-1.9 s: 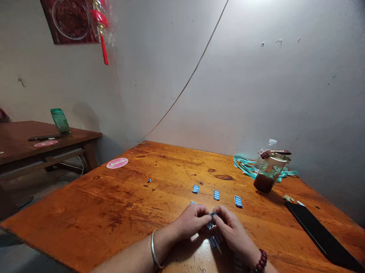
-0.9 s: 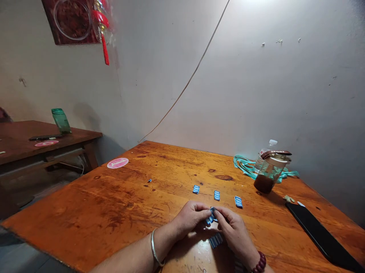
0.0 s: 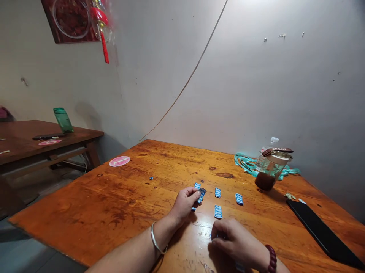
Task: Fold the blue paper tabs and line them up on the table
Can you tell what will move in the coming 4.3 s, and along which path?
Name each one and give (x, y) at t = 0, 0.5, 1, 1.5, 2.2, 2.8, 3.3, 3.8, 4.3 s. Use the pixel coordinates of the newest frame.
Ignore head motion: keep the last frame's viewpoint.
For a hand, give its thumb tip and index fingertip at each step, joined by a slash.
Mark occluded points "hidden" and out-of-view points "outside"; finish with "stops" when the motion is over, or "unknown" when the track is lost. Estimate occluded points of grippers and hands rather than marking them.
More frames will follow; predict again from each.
bunch of blue striped paper tabs: (201, 196) (201, 195) (205, 200) (210, 213) (212, 215) (212, 213) (211, 210) (211, 209) (208, 206)
blue striped paper tab: (216, 236) (216, 236) (214, 224) (213, 210) (213, 215) (214, 212) stops
left hand: (202, 192)/(200, 197) (202, 191)/(201, 196) (206, 196)/(206, 201) (213, 208)/(213, 213) (214, 211)/(212, 214) (212, 207)/(211, 209) (211, 206)/(209, 207) (209, 201)/(208, 206) (208, 201)/(207, 204)
right hand: (219, 240)/(216, 245) (223, 235)/(219, 227) (220, 222)/(215, 223) (215, 210)/(212, 210) (216, 209)/(215, 212) (218, 209)/(216, 213) (218, 209)/(217, 212) (219, 209)/(216, 212) (221, 207)/(217, 208)

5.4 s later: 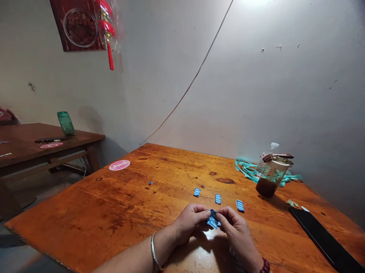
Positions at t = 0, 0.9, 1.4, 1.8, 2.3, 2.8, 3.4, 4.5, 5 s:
bunch of blue striped paper tabs: (213, 219) (205, 209) (208, 212) (208, 212) (209, 212) (212, 217) (213, 220) (213, 227) (212, 221)
blue striped paper tab: (234, 252) (234, 252) (234, 252) (233, 250) (236, 249) (222, 225) hidden hidden hidden
left hand: (212, 211)/(214, 219) (207, 204)/(207, 208) (210, 207)/(209, 212) (210, 208)/(209, 212) (210, 208)/(209, 212) (213, 212)/(212, 217) (215, 216)/(214, 220) (217, 223)/(215, 228) (212, 210)/(219, 220)
right hand: (218, 214)/(216, 220) (233, 216)/(234, 219) (239, 250)/(231, 245) (239, 250)/(232, 248) (239, 244)/(230, 239) (223, 221)/(224, 220) (221, 217)/(222, 216) (218, 222)/(218, 228) (219, 215)/(218, 222)

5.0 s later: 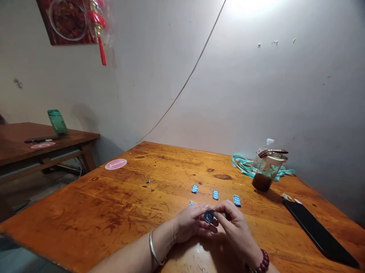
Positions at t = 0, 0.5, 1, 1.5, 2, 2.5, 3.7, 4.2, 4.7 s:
bunch of blue striped paper tabs: (209, 217) (213, 215) (211, 215) (211, 214) (241, 224) (237, 219) stops
left hand: (209, 206)/(216, 215) (211, 207)/(214, 215) (210, 217)/(212, 222) (215, 214)/(215, 221) (197, 193)/(197, 193) (189, 187)/(190, 184) (181, 185)/(182, 182) (174, 189)/(171, 195) (177, 189)/(176, 194)
right hand: (216, 210)/(216, 217) (214, 211)/(216, 219) (214, 219)/(209, 214) (214, 209)/(214, 215) (245, 219)/(242, 221) (240, 210)/(236, 207) (247, 206)/(246, 203) (251, 202)/(251, 199) (256, 196)/(256, 196)

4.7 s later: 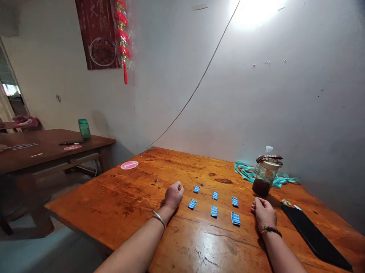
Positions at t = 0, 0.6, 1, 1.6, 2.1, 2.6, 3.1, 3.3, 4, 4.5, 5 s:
bunch of blue striped paper tabs: (236, 218) (236, 218) (236, 218) (236, 218) (210, 214) (207, 212) (209, 210) (209, 209) (208, 212) (207, 214) (205, 221)
left hand: (181, 188)/(180, 193) (196, 197)/(192, 179) (189, 190)/(185, 174) (188, 181)/(180, 174) (210, 196)/(211, 196) (206, 205)/(209, 195) (207, 218)/(207, 211) (205, 202)/(207, 193) (204, 221)/(205, 214) (203, 197)/(204, 196) unknown
right hand: (254, 199)/(255, 200) (256, 198)/(257, 196) (255, 196)/(254, 195) (247, 188)/(247, 190) (211, 201)/(209, 195) (214, 200)/(210, 197) (214, 214)/(212, 213) (221, 204)/(213, 198) (214, 218)/(212, 218) (220, 199)/(214, 197) (213, 205)/(212, 206)

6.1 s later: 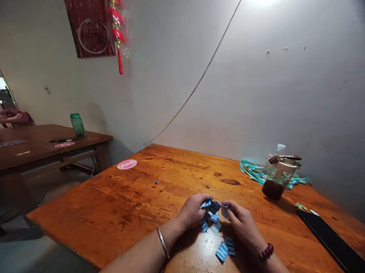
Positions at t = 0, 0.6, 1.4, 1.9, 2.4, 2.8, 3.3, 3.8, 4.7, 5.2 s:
bunch of blue striped paper tabs: (212, 217) (217, 229) (215, 224) (222, 213) (222, 218) (220, 219) (219, 215) (208, 221) stops
left hand: (207, 209)/(215, 203) (215, 208)/(216, 199) (215, 217)/(211, 204) (218, 228)/(218, 221) (214, 217)/(218, 209) (207, 209)/(208, 207) (214, 212)/(216, 208) (203, 214)/(200, 209) (201, 199)/(202, 204) (198, 202)/(201, 201)

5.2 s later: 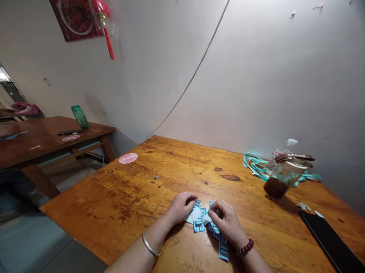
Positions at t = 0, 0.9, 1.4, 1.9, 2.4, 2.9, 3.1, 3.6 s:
left hand: (194, 201)/(198, 200) (198, 201)/(200, 201) (202, 202)/(199, 208) (201, 204)/(201, 201) (204, 225)/(207, 213) (202, 206)/(203, 200) (198, 212)/(197, 202) (203, 223)/(203, 222)
right hand: (211, 211)/(212, 213) (213, 205)/(213, 214) (215, 205)/(215, 215) (224, 216)/(223, 212) (222, 224)/(219, 221) (221, 208)/(217, 204) (222, 219)/(220, 212) (215, 223)/(213, 226)

